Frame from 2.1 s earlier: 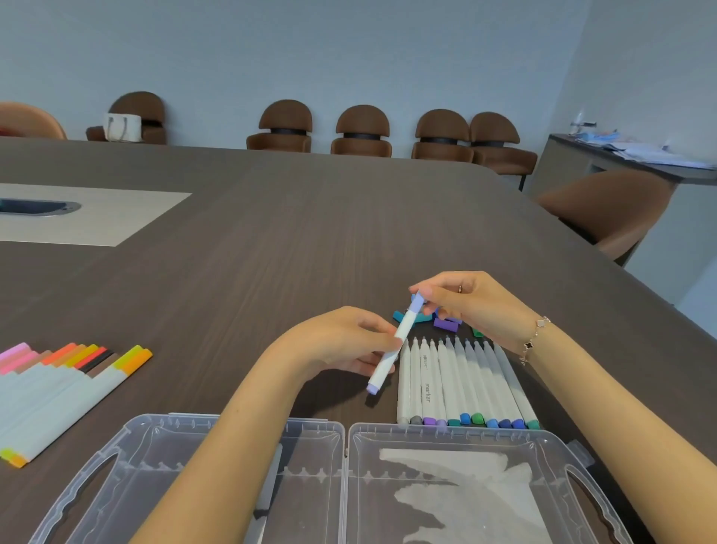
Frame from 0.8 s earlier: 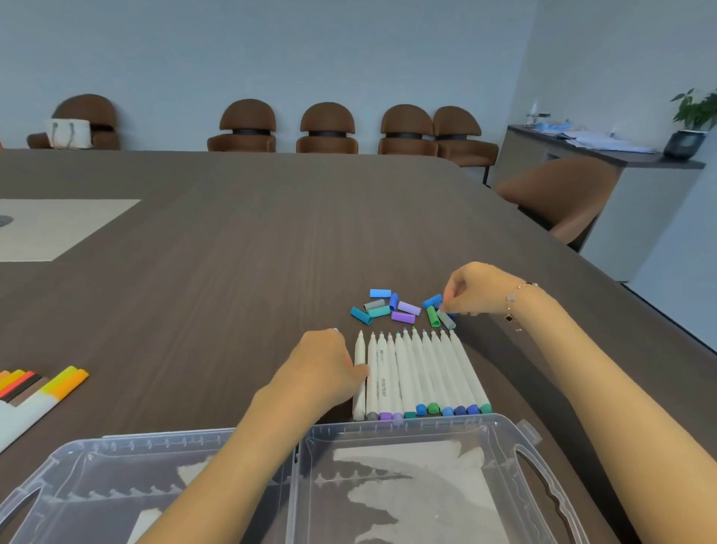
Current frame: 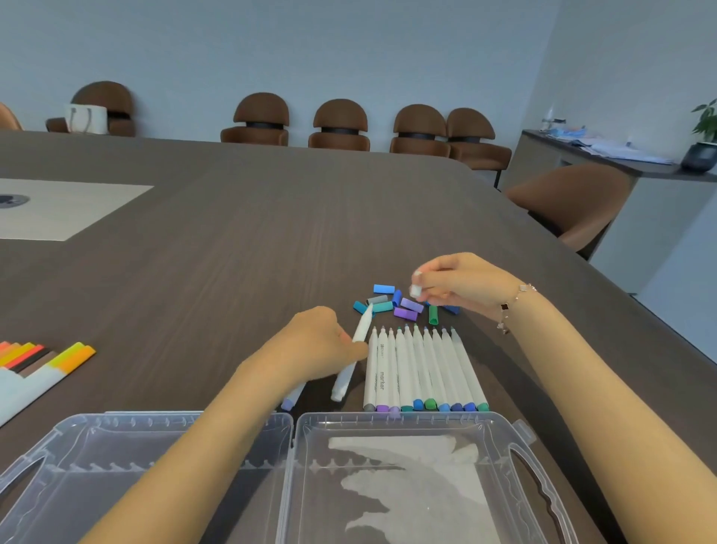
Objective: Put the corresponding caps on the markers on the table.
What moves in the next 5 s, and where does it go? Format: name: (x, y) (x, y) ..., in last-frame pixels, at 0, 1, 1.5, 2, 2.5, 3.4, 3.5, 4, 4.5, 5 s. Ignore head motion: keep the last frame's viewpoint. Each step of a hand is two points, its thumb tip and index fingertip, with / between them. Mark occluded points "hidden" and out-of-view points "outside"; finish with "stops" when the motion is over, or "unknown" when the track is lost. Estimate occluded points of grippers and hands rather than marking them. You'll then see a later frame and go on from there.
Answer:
light grey marker: (353, 353) (341, 328) (344, 350) hidden hidden (300, 386) stops
light grey cap: (416, 289) (370, 297) (350, 309) (340, 323) stops
dark grey marker: (371, 370) (371, 370) (371, 370) (371, 369) (347, 365) (351, 335) (352, 335) (364, 334) (349, 345) (340, 362)
dark grey cap: (378, 299) (378, 299) (378, 299) (378, 299) (386, 298) (391, 276) (390, 282) (379, 288) (361, 303) (347, 320)
left hand: (361, 342)/(347, 356) (357, 317)/(355, 329) (362, 340)/(346, 346) (389, 358)/(370, 364) (358, 356)/(340, 358) (363, 332)/(364, 334) (364, 332)/(367, 335) (376, 327)/(379, 331) (367, 340)/(355, 348) (387, 360)/(372, 361)
right hand: (413, 280)/(408, 281) (379, 288)/(369, 290) (431, 257)/(424, 248) (401, 291)/(373, 283) (388, 302)/(380, 286) (392, 259)/(387, 266) (392, 263)/(385, 268) (372, 272)/(367, 282) (392, 248)/(379, 238) (443, 270)/(428, 273)

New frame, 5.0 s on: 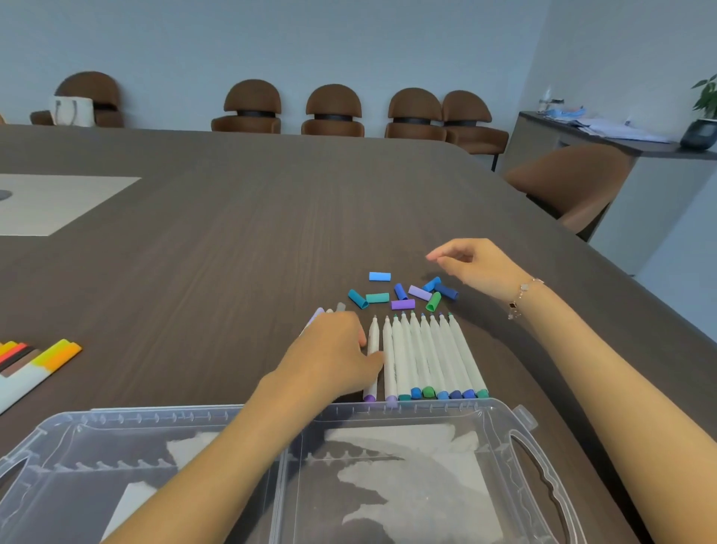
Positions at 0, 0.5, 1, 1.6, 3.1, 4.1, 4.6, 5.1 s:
dark grey marker: (329, 349) (317, 372) stops
purple marker: (372, 359) (361, 338) (367, 306) (366, 312) hidden (315, 372) stops
purple cap: (402, 304) (403, 305) (399, 258) (390, 258) (346, 310) stops
lavender marker: (389, 359) (389, 359) (389, 359) (389, 359) (392, 366) (374, 322) (378, 326) (370, 330)
lavender cap: (419, 293) (419, 293) (419, 293) (419, 293) (419, 293) (411, 270) (395, 279) (381, 282)
left hand: (383, 349)/(368, 350) (368, 329)/(348, 347) (373, 303)/(378, 317) (377, 307)/(377, 319) (401, 346)/(401, 337) (380, 315)/(381, 322) (386, 317)/(387, 320) (383, 312)/(378, 318)
right hand: (440, 255)/(424, 259) (405, 293)/(397, 288) (398, 252)/(386, 250) (393, 244)/(382, 247) (435, 254)/(421, 252) (411, 255)/(408, 268) (391, 259)/(388, 274) (377, 260)/(372, 272)

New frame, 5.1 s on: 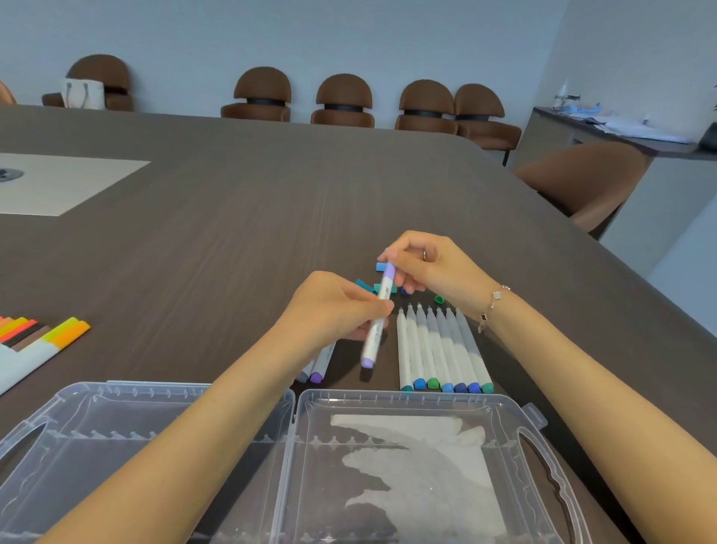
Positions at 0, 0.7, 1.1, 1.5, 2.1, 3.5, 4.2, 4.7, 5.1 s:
lavender marker: (378, 319) (352, 345) (336, 360) stops
lavender cap: (389, 271) (373, 288) (365, 297) (357, 305) stops
teal marker: (403, 350) (393, 340) (365, 319) (321, 288) (367, 310) (363, 332) (353, 359) stops
teal cap: (365, 286) (365, 286) (365, 286) (357, 282) (400, 258) (376, 298) stops
blue marker: (414, 348) (414, 348) (414, 348) (414, 348) (414, 348) (414, 348) (418, 345) (365, 331) (360, 325)
left hand: (389, 302)/(384, 308) (396, 339)/(388, 339) (375, 314)/(360, 325) (332, 283)/(321, 299) (379, 310)/(374, 322) (377, 328)/(354, 323) (425, 338)/(406, 344) (376, 324)/(356, 351) (371, 319)/(354, 342)
right hand: (386, 250)/(379, 262) (447, 239)/(427, 240) (415, 250)/(402, 252) (359, 283)/(352, 275) (405, 246)/(393, 250) (467, 247)/(456, 248) (458, 262)/(445, 265) (446, 265)/(433, 267) (469, 269)/(455, 268)

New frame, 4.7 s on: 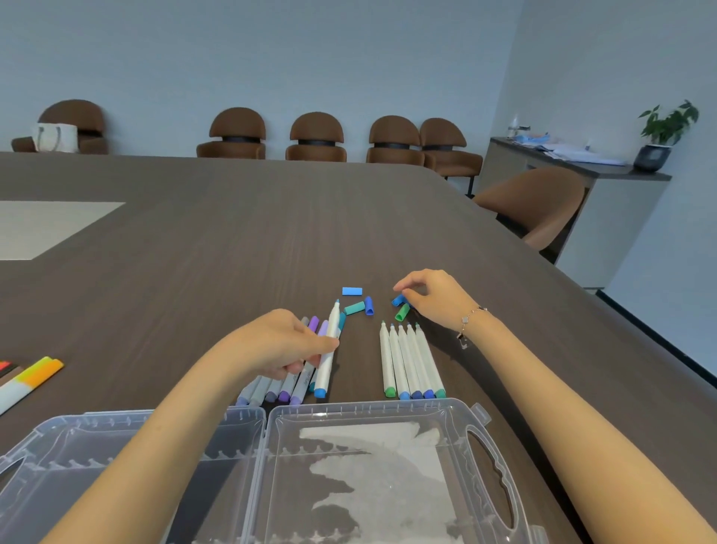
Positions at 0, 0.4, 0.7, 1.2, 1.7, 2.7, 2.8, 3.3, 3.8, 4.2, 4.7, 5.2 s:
blue marker: (328, 350) (323, 344) (324, 343) (326, 344) (324, 343) (338, 339) (338, 337) (342, 330) (345, 385) (328, 384) stops
blue cap: (399, 299) (399, 299) (399, 299) (397, 298) (392, 302) (363, 292) (362, 297) (357, 288) (374, 333) (365, 331) (354, 327) (342, 324)
green marker: (387, 359) (387, 359) (387, 359) (387, 359) (387, 359) (387, 359) (387, 359) (387, 359) (387, 359) (378, 372) (349, 329) (337, 350)
green cap: (402, 312) (402, 312) (402, 312) (402, 312) (402, 312) (402, 312) (402, 312) (402, 312) (402, 312) (400, 310) (390, 281) (372, 299)
left hand: (338, 342)/(322, 369) (334, 338)/(320, 361) (336, 334)/(323, 360) (337, 337)/(327, 360) (334, 335)/(325, 353) (350, 329)/(345, 350) (348, 328)/(348, 348) (353, 318)/(356, 333) (381, 336)/(363, 347) (376, 351)/(360, 349) (357, 318)/(351, 340) (356, 335)/(352, 348)
right hand: (405, 286)/(395, 288) (426, 288)/(415, 288) (409, 298)/(407, 299) (406, 296)/(401, 290) (390, 292)/(382, 288) (367, 281)/(357, 285) (363, 283)/(353, 289) (357, 272)/(346, 279) (419, 285)/(396, 288) (402, 307)/(393, 305) (392, 284)/(387, 283) (376, 289)/(363, 295)

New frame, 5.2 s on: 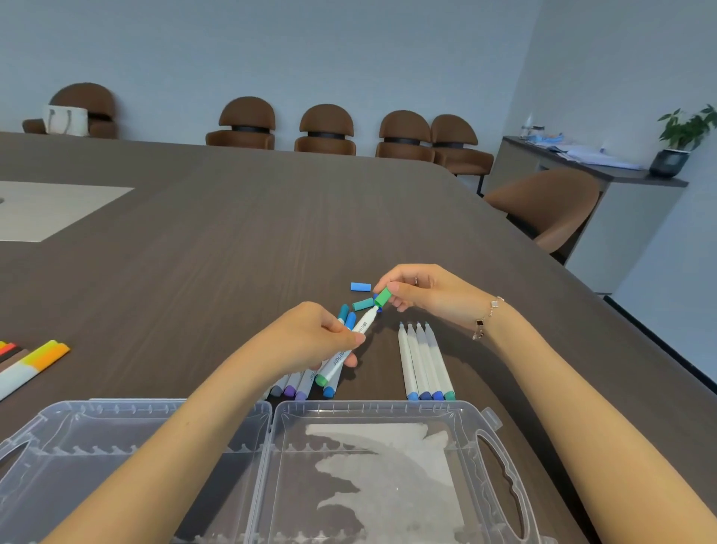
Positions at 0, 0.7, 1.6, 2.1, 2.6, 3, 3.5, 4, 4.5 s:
green marker: (347, 347) (356, 350) (353, 380) stops
green cap: (383, 296) (376, 309) hidden hidden (364, 321) stops
light blue marker: (407, 362) (407, 362) (407, 362) (394, 346) (341, 341) (364, 339) (385, 345) (388, 341) (367, 332)
light blue cap: (361, 287) (361, 287) (361, 287) (361, 287) (357, 289) (420, 289) (413, 295) (406, 300) (378, 295)
left hand: (365, 332)/(360, 344) (371, 333)/(369, 342) (405, 342)/(385, 356) (409, 335)/(386, 335) (348, 324)/(330, 345) (370, 328)/(356, 345) (395, 338)/(386, 360) (399, 329)/(395, 340) (378, 322)/(365, 345)
right hand: (387, 286)/(373, 291) (371, 292)/(363, 307) (437, 268)/(420, 268) (426, 268)/(409, 269) (357, 287)/(355, 286) (422, 284)/(407, 291) (416, 278)/(401, 287) (405, 281)/(391, 292) (424, 267)/(406, 265)

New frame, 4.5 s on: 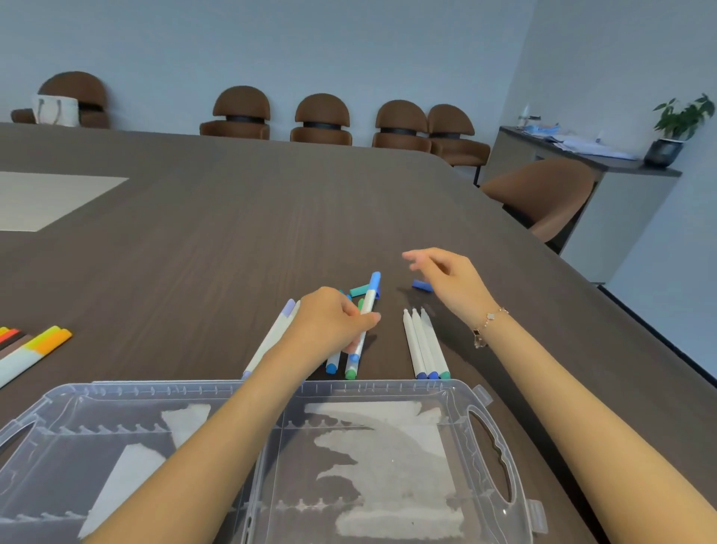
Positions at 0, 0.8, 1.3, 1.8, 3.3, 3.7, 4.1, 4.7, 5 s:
light blue marker: (364, 316) (373, 336) (380, 353) stops
light blue cap: (374, 280) (377, 297) (379, 306) stops
navy marker: (413, 344) (410, 358) (380, 329) (380, 318) (395, 326) (381, 338) stops
navy cap: (422, 286) (418, 287) (422, 271) (410, 264) (399, 280) (388, 306) stops
royal blue marker: (423, 344) (423, 344) (423, 344) (423, 344) (423, 344) (423, 344) (433, 364) (338, 317) (351, 310)
royal blue cap: (376, 288) (376, 288) (376, 288) (376, 288) (376, 288) (376, 288) (376, 288) (378, 285) (393, 273)
left hand: (374, 306)/(362, 329) (419, 334)/(405, 331) (384, 316)/(373, 330) (387, 308)/(382, 322) (403, 312)/(398, 319) (399, 324)/(373, 329) (444, 339)/(428, 335) (350, 303)/(339, 322) (360, 302)/(350, 324)
right hand: (420, 254)/(402, 252) (424, 290)/(414, 281) (423, 259)/(414, 252) (414, 250)/(404, 248) (395, 262)/(385, 266) (439, 255)/(430, 252) (447, 265)/(431, 259) (364, 285)/(368, 279) (391, 263)/(390, 259)

